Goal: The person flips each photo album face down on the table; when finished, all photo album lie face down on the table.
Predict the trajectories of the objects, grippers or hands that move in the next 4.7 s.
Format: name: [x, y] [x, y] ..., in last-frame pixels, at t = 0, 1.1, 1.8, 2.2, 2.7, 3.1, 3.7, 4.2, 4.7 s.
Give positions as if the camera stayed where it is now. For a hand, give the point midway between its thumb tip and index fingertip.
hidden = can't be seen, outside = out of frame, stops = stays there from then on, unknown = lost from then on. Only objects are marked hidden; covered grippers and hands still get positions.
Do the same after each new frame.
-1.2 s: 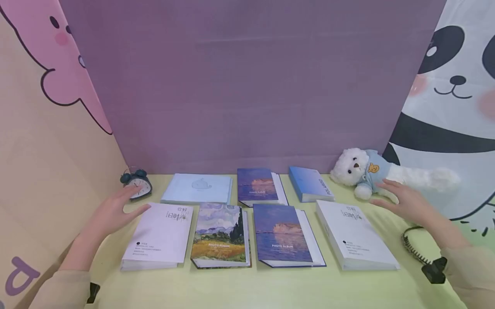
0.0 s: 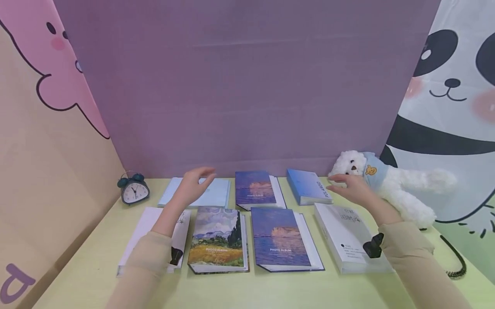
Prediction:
left hand: [227, 172] [290, 171] [301, 179] [299, 188] [305, 189] [305, 193] stops
right hand: [333, 182] [320, 183] [317, 191] [316, 192] [316, 195] stops

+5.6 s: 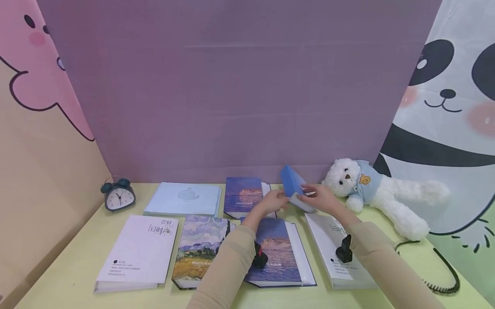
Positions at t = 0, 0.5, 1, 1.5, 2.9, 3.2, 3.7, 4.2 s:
left hand: [296, 193] [295, 189] [299, 189] [303, 191] [304, 206] [305, 208] [306, 209] [308, 205]
right hand: [307, 190] [306, 185] [307, 183] [314, 180] [326, 193] [327, 198] stops

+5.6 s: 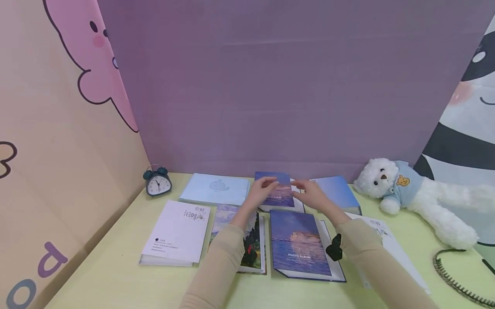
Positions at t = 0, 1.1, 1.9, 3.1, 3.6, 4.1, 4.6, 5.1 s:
purple seascape photo album: [277, 191] [277, 190] [277, 190] [275, 186] [275, 183] [274, 180] [270, 177] [271, 177]
left hand: [286, 179] [270, 193] [273, 191] [269, 179] [268, 178] [272, 181] [272, 175] [273, 173]
right hand: [298, 187] [292, 201] [292, 202] [280, 190] [279, 186] [282, 181] [283, 176] [284, 174]

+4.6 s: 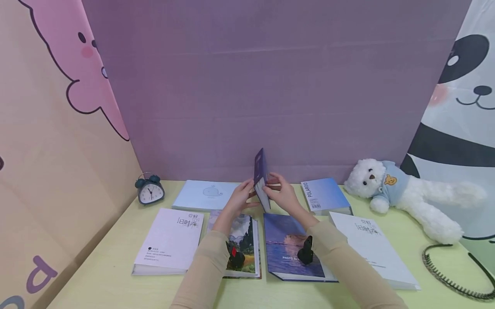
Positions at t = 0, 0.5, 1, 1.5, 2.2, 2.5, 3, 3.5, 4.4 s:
purple seascape photo album: [262, 180] [263, 180] [265, 182] [273, 183] [272, 188] [272, 190] stops
left hand: [264, 178] [265, 177] [265, 179] [272, 189] [275, 199] [273, 200] unknown
right hand: [275, 179] [275, 178] [278, 178] [287, 177] [295, 185] [297, 189] [299, 195] [296, 201] [295, 201]

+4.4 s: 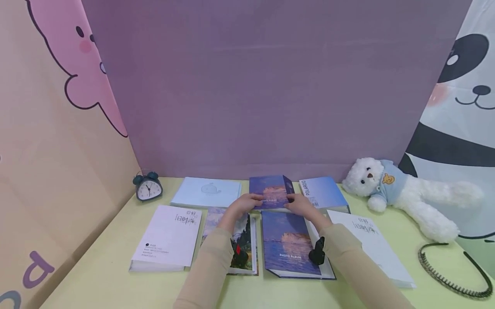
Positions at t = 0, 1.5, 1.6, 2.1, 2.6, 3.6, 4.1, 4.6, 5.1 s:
left hand: [272, 197] [222, 176] [217, 177] [196, 182] [192, 185] [188, 187] [190, 183] [187, 179] [187, 179]
right hand: [293, 199] [247, 189] [243, 189] [231, 190] [227, 197] [225, 202] [224, 201] [217, 196] [208, 194]

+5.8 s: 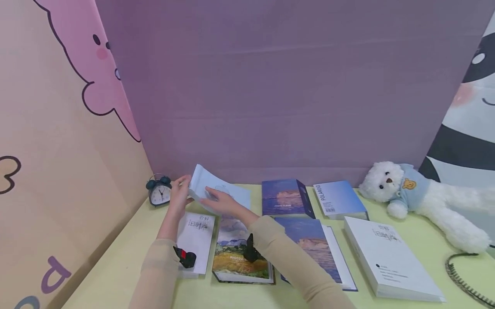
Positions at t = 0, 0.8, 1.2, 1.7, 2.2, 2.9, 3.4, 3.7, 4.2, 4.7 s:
pale blue whale photo album: [217, 191] [219, 188] [219, 191] [222, 190] [227, 185] [226, 175] [232, 179] [232, 186] [231, 192] [225, 196]
left hand: [201, 175] [200, 171] [202, 172] [218, 180] [230, 184] [228, 182] [235, 188] [233, 192] [235, 196] [232, 198]
right hand: [214, 191] [217, 175] [219, 174] [228, 170] [237, 161] [246, 158] [254, 160] [257, 167] [263, 183] [261, 191]

